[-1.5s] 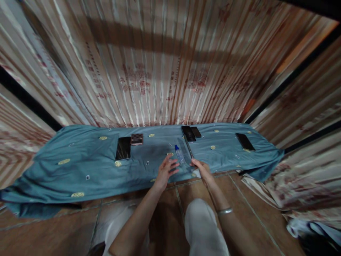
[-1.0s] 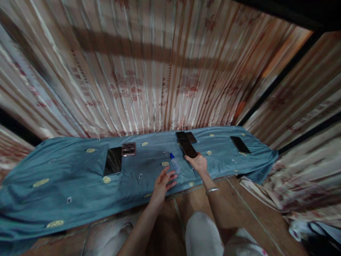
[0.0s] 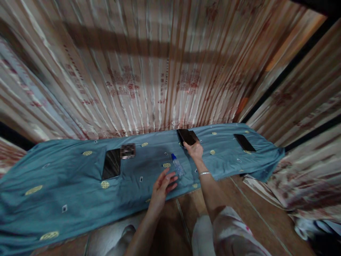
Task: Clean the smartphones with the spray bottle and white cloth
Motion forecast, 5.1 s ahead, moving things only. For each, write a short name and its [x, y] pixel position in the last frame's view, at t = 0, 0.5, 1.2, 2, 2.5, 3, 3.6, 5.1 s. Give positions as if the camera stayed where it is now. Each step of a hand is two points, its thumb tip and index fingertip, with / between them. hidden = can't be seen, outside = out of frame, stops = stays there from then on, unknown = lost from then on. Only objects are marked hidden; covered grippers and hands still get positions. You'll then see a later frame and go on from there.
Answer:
white cloth: hidden hidden hidden [186, 165] [168, 180] [160, 185] [152, 184] [154, 181]
clear spray bottle with blue cap: [178, 165] [178, 165] [178, 165] [178, 165] [178, 165] [178, 165] [176, 162] [168, 183]
left hand: [170, 174]/[170, 169] [169, 175]/[168, 169] [167, 175]/[166, 170] [157, 177]/[155, 172] [149, 178]/[147, 174] [152, 178]/[155, 179] [151, 180]/[150, 179] [152, 179]/[154, 178]
right hand: [184, 142]/[194, 142] [181, 144]/[193, 141] [182, 146]/[191, 139] [186, 153]/[180, 158] [167, 181]/[165, 178] [160, 179]/[157, 177] [171, 163]/[173, 158] [161, 184]/[160, 168]

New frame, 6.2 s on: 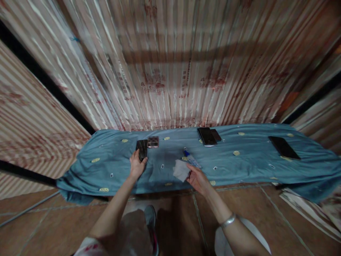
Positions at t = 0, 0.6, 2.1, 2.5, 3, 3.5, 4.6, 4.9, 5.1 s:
white-backed smartphone: [142, 150] [139, 149] outside outside outside outside outside outside outside
white cloth: [181, 170] [181, 171] [209, 244] outside outside outside [209, 249] [226, 243] [223, 255]
left hand: [147, 157]/[141, 148] [142, 156]/[137, 148] outside/[195, 252] outside outside outside outside outside outside
right hand: [186, 163]/[184, 166] [187, 164]/[185, 166] outside outside outside/[223, 248] outside outside/[216, 243] outside/[217, 225] outside/[211, 231]

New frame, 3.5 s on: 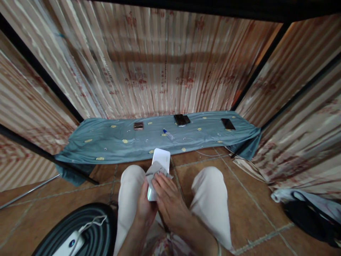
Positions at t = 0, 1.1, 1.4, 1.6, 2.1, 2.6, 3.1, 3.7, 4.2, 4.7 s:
white-backed smartphone: [159, 172] [166, 186] [166, 179] [165, 177] [157, 169] [159, 168] [158, 168] [166, 189] [167, 180] [162, 176]
white cloth: [156, 171] [167, 154] [177, 156] [175, 160] [167, 177] [170, 169] [151, 181] [162, 157] [171, 152] [168, 181]
left hand: [149, 176]/[160, 174] [161, 185]/[166, 175] [159, 180]/[164, 172] [158, 178]/[163, 171] [149, 171]/[158, 167] [147, 171]/[160, 165] [142, 173]/[163, 170] [164, 183]/[166, 172] [163, 184]/[164, 172] unknown
right hand: [160, 199]/[152, 180] [174, 165]/[171, 152] [178, 160]/[175, 152] [174, 163]/[171, 155] [167, 184]/[164, 171] [173, 183]/[169, 166] [157, 206]/[147, 190] [167, 165]/[159, 155] [175, 158]/[170, 154] [165, 168]/[160, 168]

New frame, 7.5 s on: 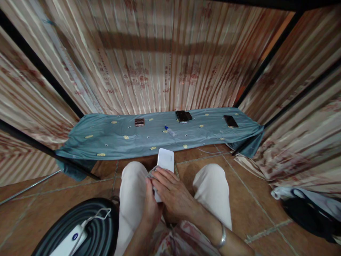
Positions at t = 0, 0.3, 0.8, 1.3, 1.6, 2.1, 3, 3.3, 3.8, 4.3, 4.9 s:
white-backed smartphone: [165, 167] [170, 186] [168, 178] [161, 174] [157, 171] [151, 167] [157, 168] [154, 165] [153, 164] [157, 167] [159, 167]
white cloth: [151, 174] [163, 154] [178, 152] [173, 176] [172, 187] [165, 196] [166, 176] [160, 181] [170, 180] [170, 178] [165, 179]
left hand: [150, 176]/[161, 172] [163, 182]/[166, 171] [160, 179]/[165, 169] unknown
right hand: [158, 191]/[149, 179] [169, 159]/[161, 151] [178, 153]/[172, 152] [170, 163]/[163, 165] [167, 173]/[160, 176] [168, 185]/[159, 187] [171, 186]/[164, 174] [166, 196]/[157, 182] [174, 193]/[167, 179] [176, 190]/[169, 177] [171, 194]/[163, 178]

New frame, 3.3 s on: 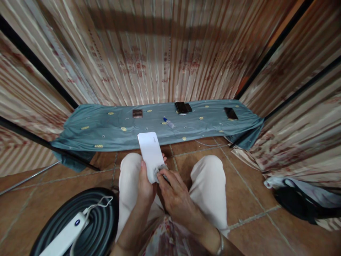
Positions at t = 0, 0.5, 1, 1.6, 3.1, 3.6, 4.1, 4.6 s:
white-backed smartphone: [152, 156] [151, 155] [155, 157] [157, 158] [161, 159] [160, 157] [165, 157] [164, 159]
white cloth: [159, 171] [168, 170] [168, 169] [163, 169] [169, 161] [172, 164] [220, 132] [149, 165]
left hand: [143, 158]/[160, 155] [143, 157]/[157, 151] [146, 158]/[162, 155] [151, 162]/[163, 158] [155, 161]/[164, 157] [153, 157]/[166, 154] [155, 155]/[166, 151] unknown
right hand: [164, 186]/[156, 172] [173, 183]/[166, 169] [175, 180]/[168, 167] [169, 184]/[162, 168] [175, 176]/[168, 161] [178, 178]/[171, 164] [215, 153]/[216, 133] [156, 178]/[150, 170]

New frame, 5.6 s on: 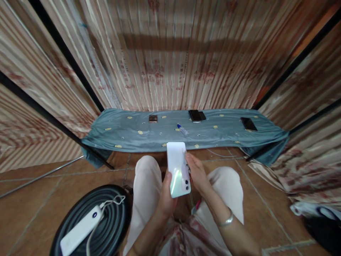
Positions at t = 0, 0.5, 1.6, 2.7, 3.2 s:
white-backed smartphone: [178, 169] [167, 160] [163, 157] [185, 163] [190, 161]
white cloth: [188, 167] [183, 185] [181, 186] [209, 176] [212, 169]
left hand: [171, 171]/[179, 167] [161, 162]/[169, 158] [180, 171]/[168, 155] [183, 173]/[177, 150] [175, 166]/[186, 148]
right hand: [186, 154]/[180, 159] [180, 170]/[172, 173] [182, 171]/[176, 177] [210, 165]/[201, 167] [207, 162]/[202, 159]

